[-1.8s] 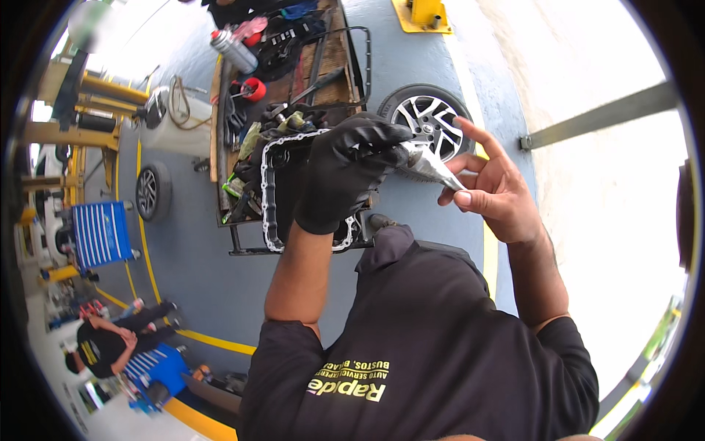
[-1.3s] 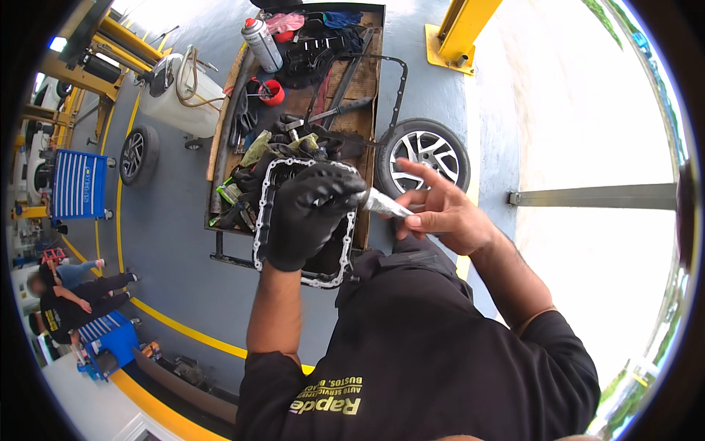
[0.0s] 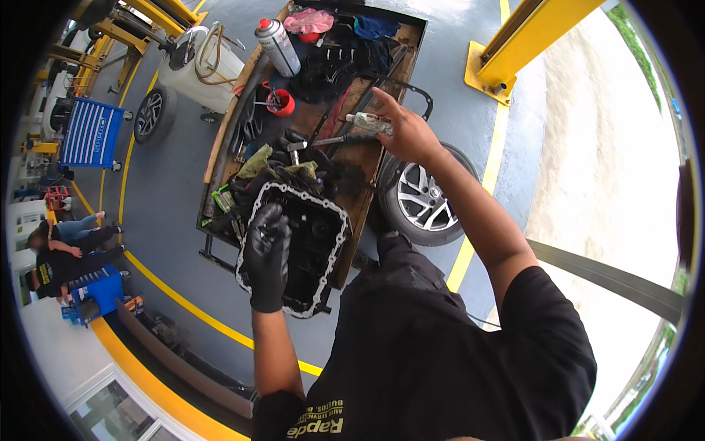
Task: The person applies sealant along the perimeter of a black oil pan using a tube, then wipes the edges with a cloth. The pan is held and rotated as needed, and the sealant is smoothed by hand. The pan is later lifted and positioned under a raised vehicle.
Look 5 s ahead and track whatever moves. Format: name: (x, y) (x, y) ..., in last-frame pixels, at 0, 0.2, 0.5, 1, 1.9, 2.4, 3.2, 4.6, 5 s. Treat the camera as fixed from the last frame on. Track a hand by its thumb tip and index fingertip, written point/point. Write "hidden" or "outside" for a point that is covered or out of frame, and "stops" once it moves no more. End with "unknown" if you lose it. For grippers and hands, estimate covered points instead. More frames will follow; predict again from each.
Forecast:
silver sealant tube: (371, 122) (364, 106) (379, 107) stops
black oil pan gasket: (391, 132) (391, 132) (391, 132) (391, 132) (391, 132) (391, 132) (391, 132) (357, 153) (293, 245)
left hand: (284, 228)/(269, 206) (283, 230)/(270, 213) (275, 224)/(264, 208) (269, 218)/(263, 205) (272, 236)/(262, 221) (273, 225)/(261, 212) (221, 303)/(213, 296) (283, 134)/(289, 121) (243, 231)/(248, 222)
right hand: (380, 135)/(377, 88) (371, 108)/(360, 76) (387, 62)/(378, 48) (387, 62)/(389, 61) (373, 48)/(373, 46) (392, 28)/(383, 34) (404, 46)/(414, 33) (417, 199)/(433, 169) (336, 287)/(352, 262)

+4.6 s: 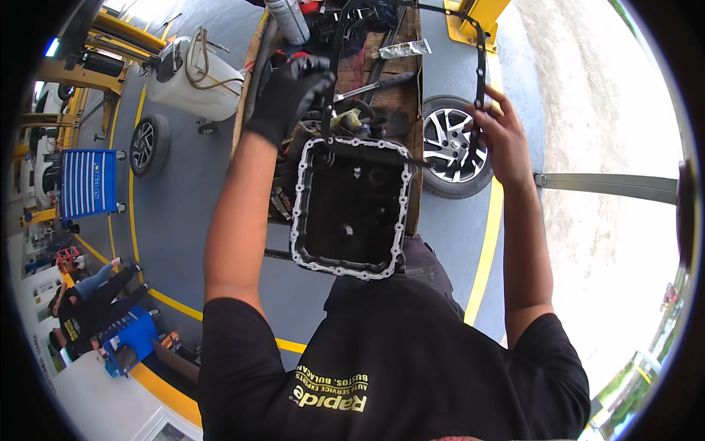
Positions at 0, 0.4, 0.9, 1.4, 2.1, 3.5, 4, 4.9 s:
black oil pan gasket: (405, 83) (352, 199) (352, 207) stops
left hand: (327, 74)/(328, 63) (290, 198)/(294, 187) (295, 207)/(296, 197) (297, 206)/(298, 197) (297, 207)/(298, 199) (287, 188)/(282, 175) (304, 192)/(299, 177) (300, 193)/(299, 179)
right hand: (476, 113)/(479, 88) (409, 232)/(420, 201) (406, 233)/(416, 205) (405, 233)/(416, 204) (404, 233)/(414, 204) (411, 223)/(427, 199) (409, 224)/(428, 201) (406, 218)/(428, 195)

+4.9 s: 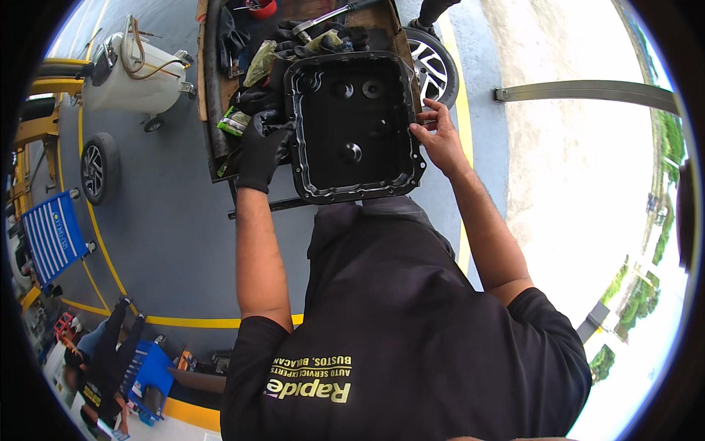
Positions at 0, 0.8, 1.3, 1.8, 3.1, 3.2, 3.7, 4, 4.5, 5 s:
left hand: (290, 126)/(282, 114) (295, 126)/(281, 115) (301, 138)/(286, 118) (295, 138)/(283, 118) (295, 96)/(286, 77) (297, 95)/(287, 75) (307, 87)/(297, 60) (318, 82)/(313, 56) (347, 76)/(348, 47) (367, 75)/(378, 46)
right hand: (409, 126)/(423, 101) (413, 121)/(425, 97) (411, 127)/(424, 100) (411, 129)/(425, 100) (350, 85)/(339, 56) (341, 85)/(328, 57) (339, 77)/(329, 54) (352, 73)/(342, 51) (386, 69)/(380, 45) (414, 87)/(409, 57)

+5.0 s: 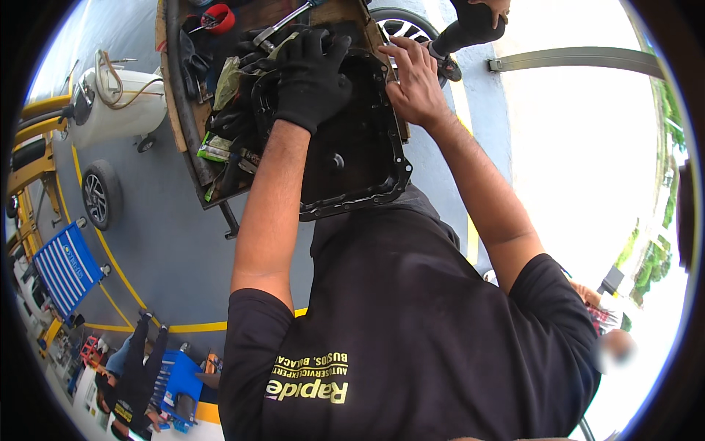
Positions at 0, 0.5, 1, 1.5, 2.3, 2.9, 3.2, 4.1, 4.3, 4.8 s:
black glove with red cuff: (195, 61) (195, 61) (195, 61) (195, 61) (195, 61) (195, 61) (195, 61) (195, 61) (190, 42) (188, 114)
left hand: (340, 77)/(346, 43) (312, 89)/(312, 50) (271, 186)/(252, 167) (285, 209)/(266, 195) (289, 206)/(283, 193) (264, 181)/(262, 172) (241, 187)/(218, 179) (216, 78)/(175, 67) (206, 49)/(188, 51) (143, 121)/(147, 109)
right hand: (392, 82)/(382, 50) (407, 125)/(393, 99) (420, 171)/(404, 150) (423, 198)/(407, 177) (369, 216)/(346, 206) (423, 127)/(427, 103) (438, 111)/(440, 98) (427, 117)/(435, 83) (439, 154)/(453, 122) (352, 117)/(355, 83)

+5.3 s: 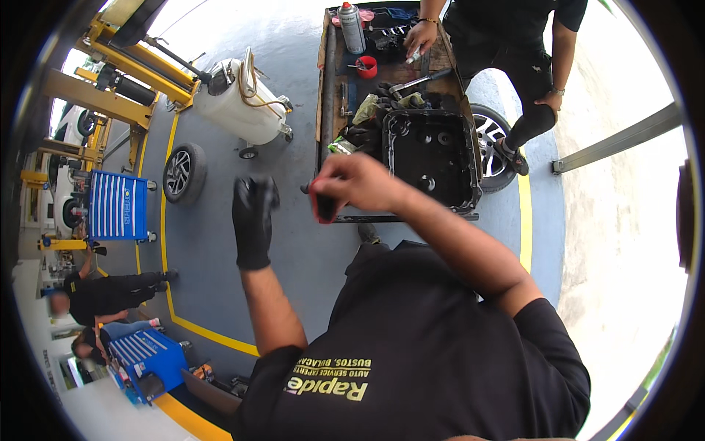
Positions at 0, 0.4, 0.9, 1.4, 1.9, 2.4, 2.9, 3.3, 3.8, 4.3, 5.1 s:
black glove with red cuff: (325, 198) (307, 272) (301, 244) (257, 230) (283, 196) (390, 124) (384, 113) (340, 104) hidden hidden hidden
left hand: (275, 181)/(277, 187) (288, 260)/(287, 266) (290, 240)/(285, 239) (191, 284)/(214, 243) (291, 231)/(257, 222) (388, 205)/(376, 197) (387, 179)/(380, 171) (293, 87)/(285, 79) (277, 109)/(251, 97) (324, 177)/(317, 153) (300, 105)/(295, 83)
right hand: (317, 186)/(322, 188) (319, 250)/(318, 247) (316, 254)/(309, 252) (261, 219)/(251, 216) (282, 204)/(265, 203) (374, 114)/(370, 91) (366, 106)/(352, 86) (298, 103)/(292, 83) (332, 68)/(279, 73) (292, 118)/(280, 91) (341, 50)/(353, 38)

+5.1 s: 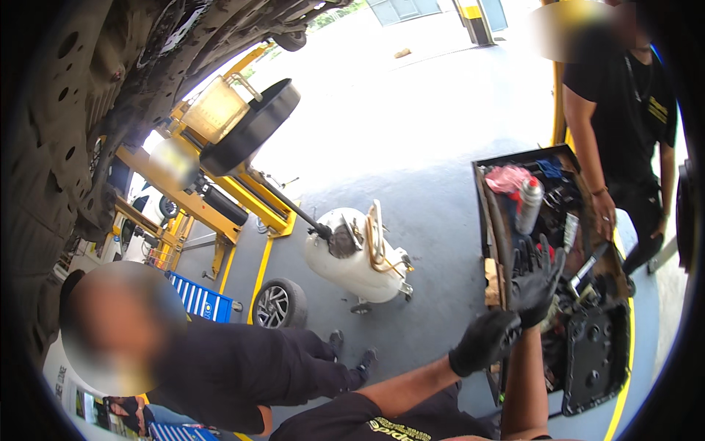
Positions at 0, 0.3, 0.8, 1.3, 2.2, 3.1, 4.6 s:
pink cloth: (507, 180) (507, 180) (507, 180) (512, 177) (439, 294) hidden (551, 345)
left hand: (512, 336)/(513, 313) (485, 306)/(486, 292) (501, 328)/(512, 313) (510, 189)/(506, 167) (470, 312)/(452, 285) (455, 335)/(486, 307) (554, 345)/(555, 321)
right hand: (557, 266)/(559, 241) (536, 237)/(523, 215) (576, 243)/(557, 210) (594, 337)/(574, 290) (456, 312)/(437, 296) (477, 385)/(476, 367) (541, 384)/(576, 358)

